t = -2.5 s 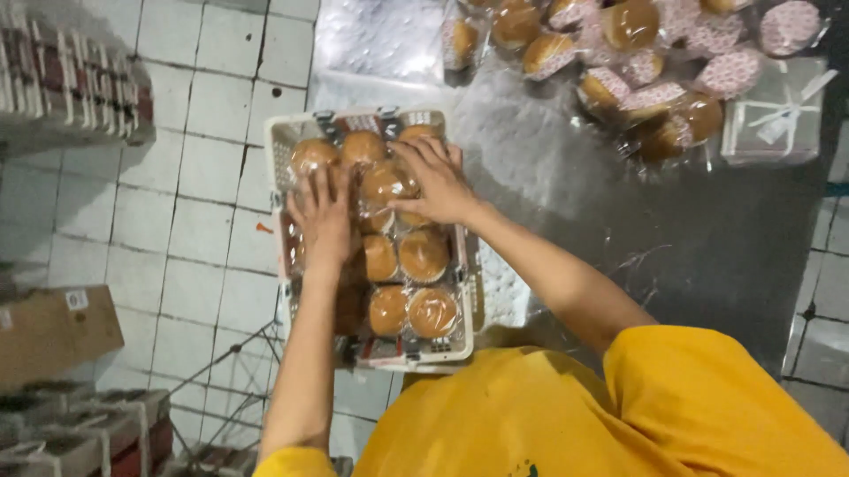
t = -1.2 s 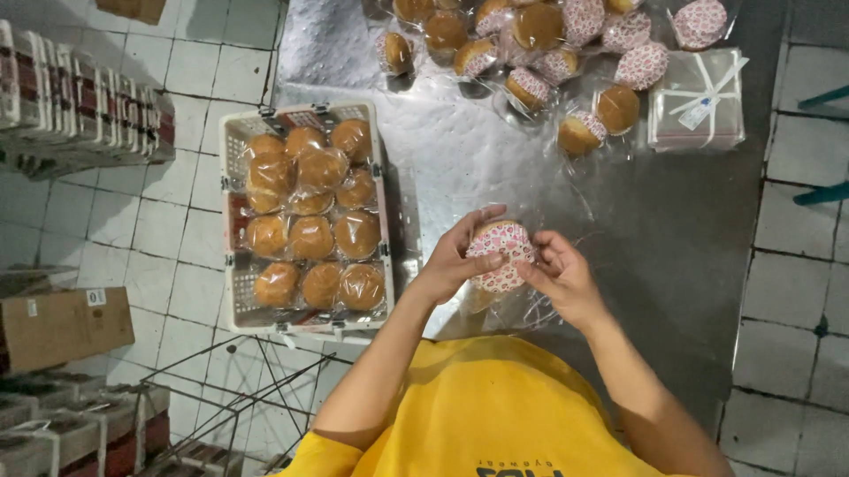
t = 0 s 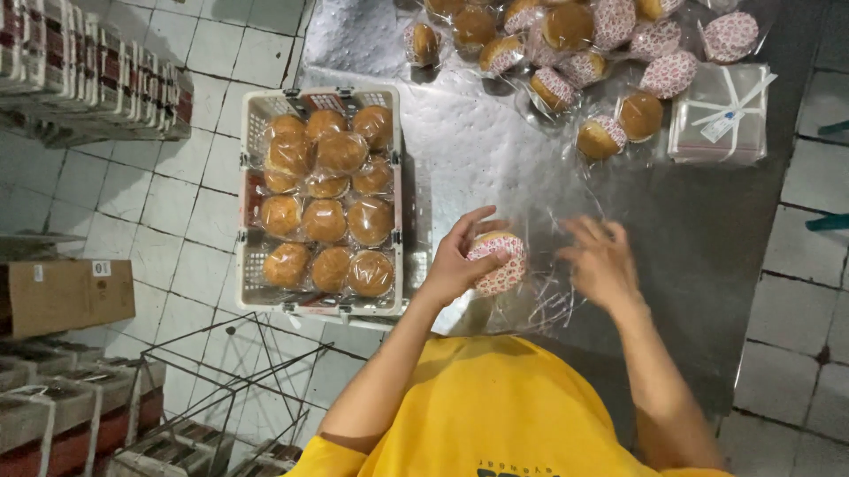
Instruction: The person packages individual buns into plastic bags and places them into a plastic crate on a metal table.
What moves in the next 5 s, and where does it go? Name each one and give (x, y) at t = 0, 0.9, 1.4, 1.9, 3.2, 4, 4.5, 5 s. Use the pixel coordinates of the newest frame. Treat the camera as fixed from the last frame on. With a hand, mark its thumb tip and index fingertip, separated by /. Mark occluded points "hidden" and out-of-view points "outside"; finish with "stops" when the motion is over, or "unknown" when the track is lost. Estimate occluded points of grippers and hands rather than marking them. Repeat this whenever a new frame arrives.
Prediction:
bagged bun in floral paper cup: (496, 262) (521, 262) (506, 263) (337, 219) (295, 200) stops
bagged bun in floral paper cup: (600, 138) (600, 138) (600, 138) (600, 138) (562, 194) (542, 250) (558, 281) (516, 249)
left hand: (505, 257)/(489, 206) (499, 202)/(502, 203) (489, 258)/(485, 267) (376, 248)/(390, 248) (534, 256)/(538, 191) (547, 254)/(539, 208) (558, 290)/(556, 207) (524, 256)/(504, 194)
right hand: (561, 273)/(566, 242) (559, 211)/(563, 208) (525, 269)/(530, 275) (337, 243)/(328, 198) (572, 185)/(576, 188) (582, 249)/(582, 243) (566, 205)/(571, 206) (583, 250)/(593, 228)

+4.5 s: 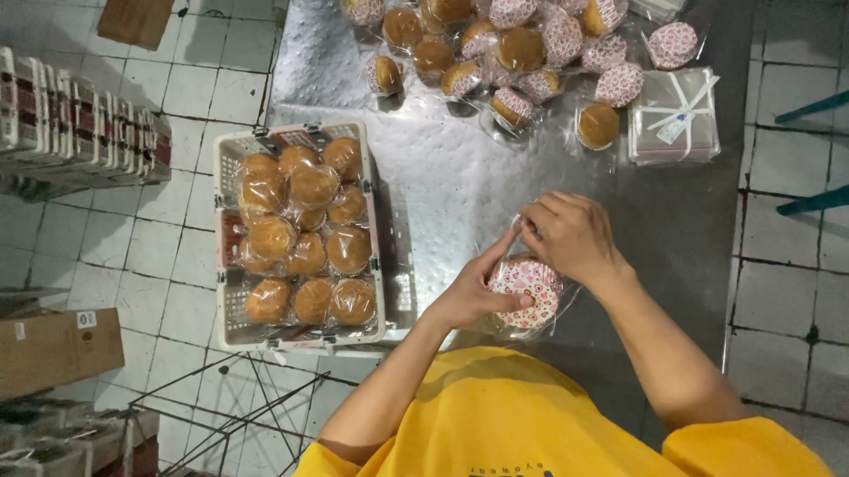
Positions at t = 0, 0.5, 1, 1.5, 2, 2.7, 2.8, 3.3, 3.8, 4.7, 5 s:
bagged bun in floral paper cup: (524, 293) (482, 265) (513, 270) (507, 299) (494, 279) (310, 233) (317, 232) stops
bagged bun in floral paper cup: (512, 107) (512, 107) (512, 107) (512, 107) (512, 107) (512, 107) (512, 107) (510, 101) (510, 195) (514, 306) (519, 320)
left hand: (524, 302)/(515, 222) (489, 272)/(466, 214) (502, 245)/(502, 216) (477, 240)/(486, 238) (474, 282)/(469, 282) (298, 262)/(285, 230) (286, 270)/(283, 233) (394, 270)/(399, 240) (483, 227)/(478, 225) (526, 303)/(524, 255) (531, 310)/(523, 256)
right hand: (525, 220)/(529, 220) (550, 259)/(558, 237) (518, 266)/(515, 230) (543, 240)/(547, 241) (511, 278)/(514, 275) (324, 261)/(309, 205) (323, 262)/(315, 216) (479, 118)/(505, 94) (513, 205)/(528, 201) (534, 254)/(541, 252) (548, 246)/(552, 241)

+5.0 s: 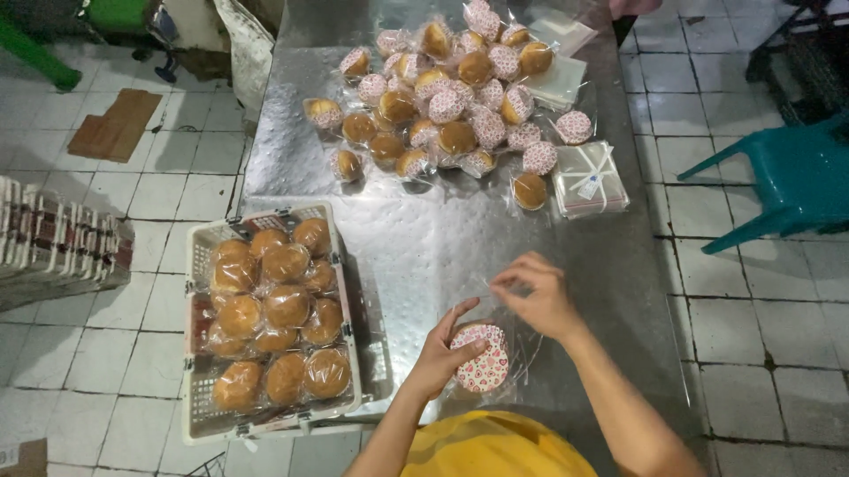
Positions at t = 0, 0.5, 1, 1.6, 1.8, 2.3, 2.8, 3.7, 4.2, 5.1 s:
bagged bun in floral paper cup: (479, 356) (489, 360) (448, 336) (471, 316) (473, 325) (472, 319) (359, 315) (249, 360) stops
bagged bun in floral paper cup: (529, 191) (529, 191) (529, 191) (529, 191) (529, 191) (529, 191) (529, 191) (529, 191) (522, 198) (487, 274)
left hand: (487, 344)/(475, 299) (495, 352)/(479, 295) (452, 324)/(439, 289) (450, 278)/(452, 265) (442, 272)/(446, 277) (449, 321)/(448, 322) (372, 348)/(364, 334) (342, 312)/(350, 297) (491, 326)/(505, 290) (497, 299)/(479, 256)
right hand: (494, 287)/(497, 282) (487, 292)/(491, 295) (535, 297)/(528, 300) (472, 330)/(467, 292) (483, 315)/(478, 289) (493, 313)/(499, 310) (354, 352)/(354, 285) (438, 283)/(440, 269) (512, 217)/(524, 190) (517, 275)/(507, 260)

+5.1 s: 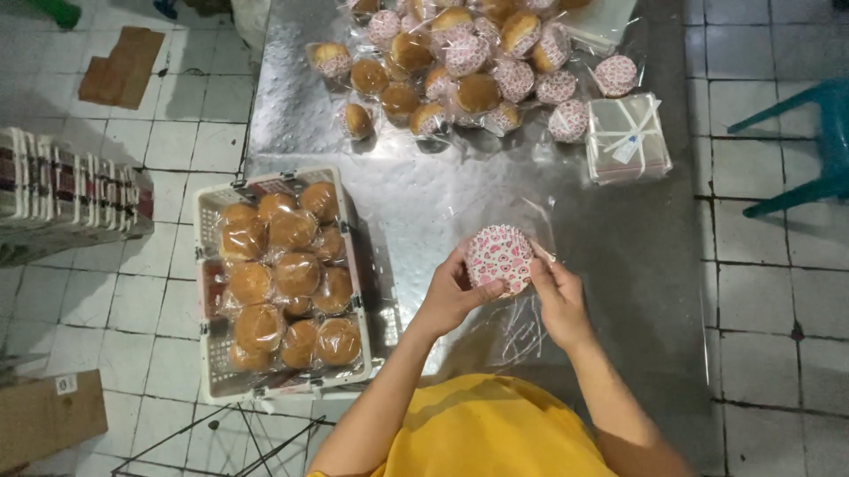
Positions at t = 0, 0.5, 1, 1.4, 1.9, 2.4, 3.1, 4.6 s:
bagged bun in floral paper cup: (500, 260) (469, 291) (495, 326) (497, 330) (523, 338) (476, 306) (483, 311) (281, 327)
left hand: (509, 288)/(493, 238) (470, 299)/(458, 241) (503, 331)/(475, 244) (504, 334)/(488, 260) (528, 340)/(511, 260) (476, 295)/(468, 256) (452, 251)/(462, 256) (280, 349)/(253, 319)
right hand: (533, 261)/(523, 241) (510, 263)/(509, 239) (485, 243)/(485, 244) (537, 251)/(538, 250) (523, 249)/(518, 256) (544, 268)/(541, 262) (501, 301)/(494, 265) (304, 360)/(286, 312)

